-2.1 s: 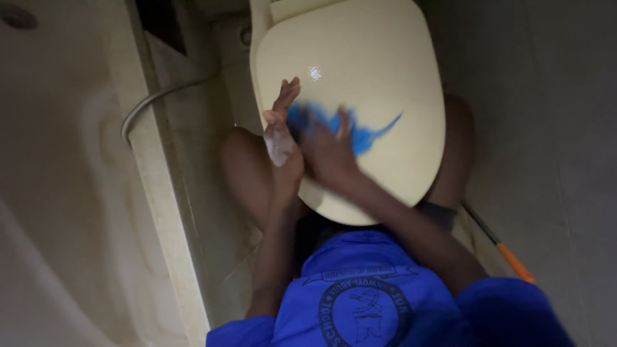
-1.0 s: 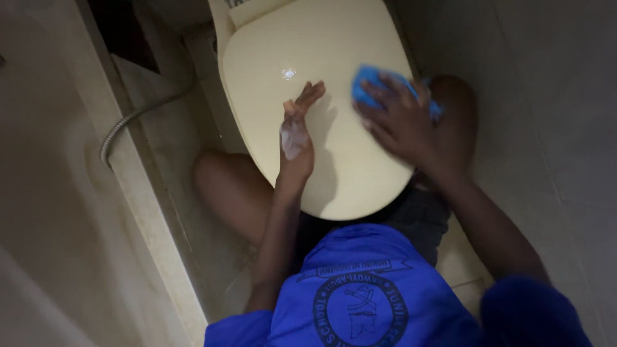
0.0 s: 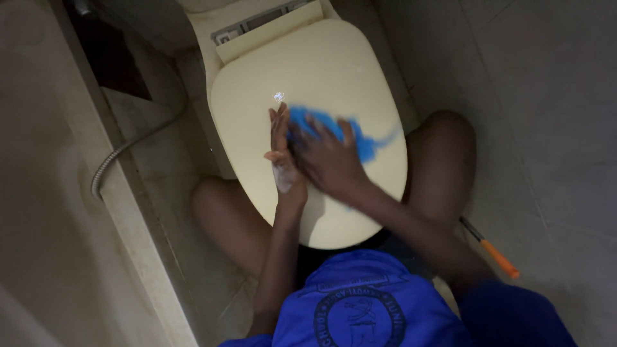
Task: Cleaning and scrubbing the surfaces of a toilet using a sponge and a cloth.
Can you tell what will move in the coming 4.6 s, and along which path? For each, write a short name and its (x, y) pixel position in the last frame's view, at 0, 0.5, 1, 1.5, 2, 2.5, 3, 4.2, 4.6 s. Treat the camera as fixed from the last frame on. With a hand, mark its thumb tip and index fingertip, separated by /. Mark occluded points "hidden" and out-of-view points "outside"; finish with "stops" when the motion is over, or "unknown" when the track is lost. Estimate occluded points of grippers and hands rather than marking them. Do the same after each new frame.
blue cleaning cloth: (330, 131) (328, 94) (354, 134) hidden hidden hidden hidden hidden hidden
left hand: (270, 156)/(289, 109) (288, 161)/(293, 114) (308, 132)/(323, 114) (267, 43)/outside unknown
right hand: (305, 161)/(295, 136) (309, 123)/(300, 99) (347, 164)/(325, 145) unknown

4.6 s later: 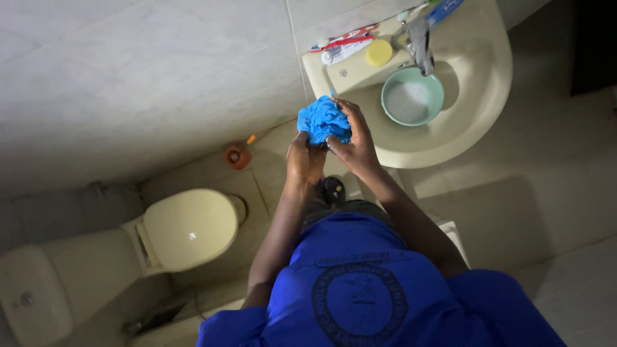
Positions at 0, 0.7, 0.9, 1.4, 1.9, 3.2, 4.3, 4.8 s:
blue cleaning cloth: (324, 121) (343, 102) (365, 98) (409, 102) (420, 96) (394, 119) hidden hidden
left hand: (304, 131)/(317, 119) (325, 114)/(330, 104) (346, 114)/(347, 101) (386, 117)/(379, 106) (408, 107)/(398, 100) (301, 176)/(289, 176) (190, 245)/(169, 257) (208, 229)/(189, 244)
right hand: (330, 139)/(334, 103) (351, 114)/(353, 79) (370, 109)/(374, 78) (414, 111)/(414, 85) (421, 106)/(429, 79) (307, 166)/(295, 166) (190, 242)/(177, 249) (200, 229)/(190, 241)

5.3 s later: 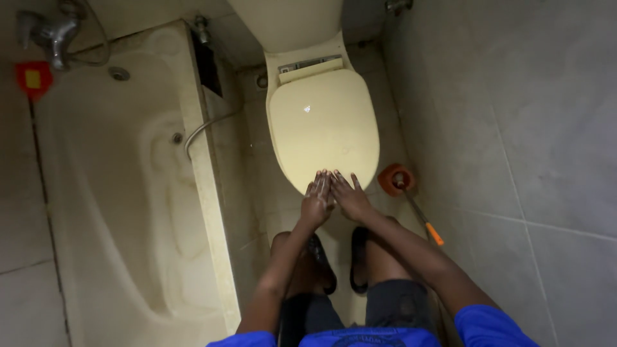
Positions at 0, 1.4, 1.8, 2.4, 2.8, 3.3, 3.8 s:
cream toilet lid and seat: (323, 131) (321, 103) (308, 68) (295, 22) (290, 0) outside outside
left hand: (335, 205)/(327, 172) (315, 152)/(312, 126) (288, 87)/(280, 66) (250, 1)/outside outside outside outside
right hand: (344, 203)/(330, 183) (337, 157)/(316, 136) (306, 101)/(291, 76) outside outside outside outside

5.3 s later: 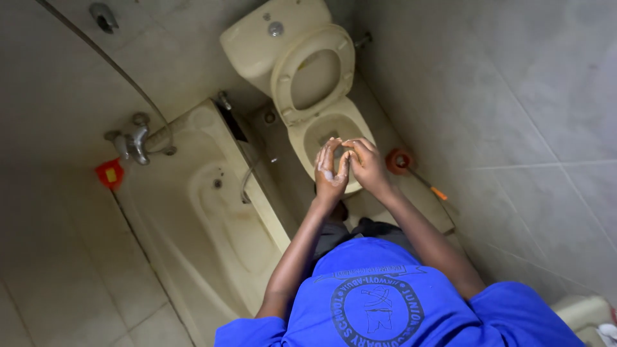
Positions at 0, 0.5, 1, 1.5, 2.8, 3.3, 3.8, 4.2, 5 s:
left hand: (347, 154)/(339, 141) (405, 227)/(400, 215) (431, 262)/(429, 251) (444, 289)/(446, 279) outside outside outside outside outside
right hand: (352, 152)/(347, 142) (411, 222)/(406, 213) (439, 258)/(436, 251) (452, 287)/(451, 278) outside outside outside outside outside

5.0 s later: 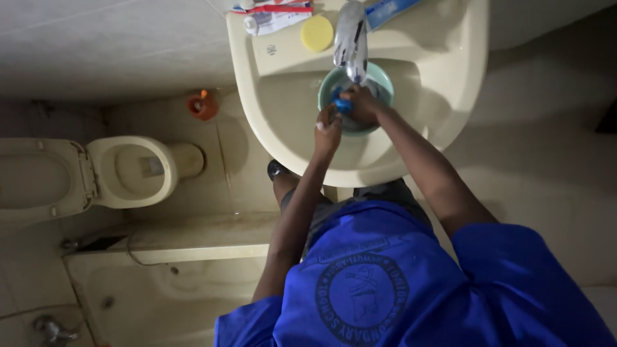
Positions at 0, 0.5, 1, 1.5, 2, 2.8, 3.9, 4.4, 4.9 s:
blue cleaning cloth: (342, 102) (350, 107) (346, 99) (344, 105) (342, 97) (336, 101) (146, 164) (61, 215) (22, 203)
left hand: (339, 117)/(334, 106) (330, 93)/(355, 90) (357, 102)/(357, 98) (360, 109)/(365, 106) (362, 103)/(353, 89) (355, 120)/(340, 102) (159, 179)/(153, 166) (80, 228)/(72, 216) (41, 214)/(36, 208)
right hand: (348, 109)/(339, 97) (341, 90)/(339, 95) (341, 96)/(341, 86) (341, 101)/(323, 86) (323, 76)/(326, 75) (339, 86)/(332, 82) (140, 171)/(136, 156) (56, 222)/(50, 208) (24, 205)/(15, 200)

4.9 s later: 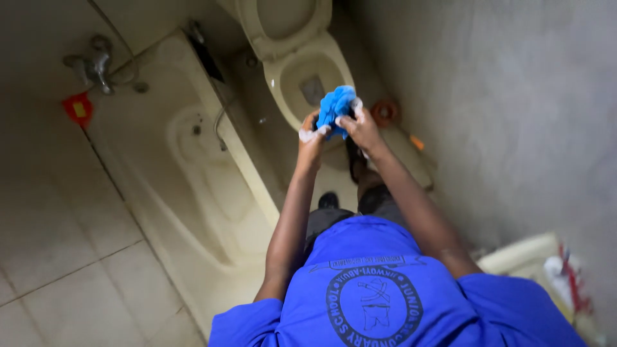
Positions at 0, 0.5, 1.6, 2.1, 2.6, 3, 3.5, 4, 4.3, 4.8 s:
blue cleaning cloth: (336, 109) (324, 58) (280, 69) (278, 78) (271, 78) (257, 72) (280, 68) (278, 68) (279, 67) (305, 50)
left hand: (327, 126)/(325, 110) (320, 79)/(314, 65) (287, 77)/(280, 74) (283, 83)/(277, 77) (267, 86)/(262, 79) (264, 87)/(260, 79) (273, 80)/(270, 74) (269, 76)/(267, 68) (284, 85)/(278, 76) (310, 64)/(307, 51)
right hand: (340, 118)/(339, 103) (328, 66)/(324, 53) (284, 64)/(279, 55) (284, 81)/(281, 66) (278, 89)/(272, 84) (269, 90)/(266, 84) (279, 89)/(274, 79) (273, 88)/(272, 78) (287, 84)/(282, 77) (311, 62)/(309, 58)

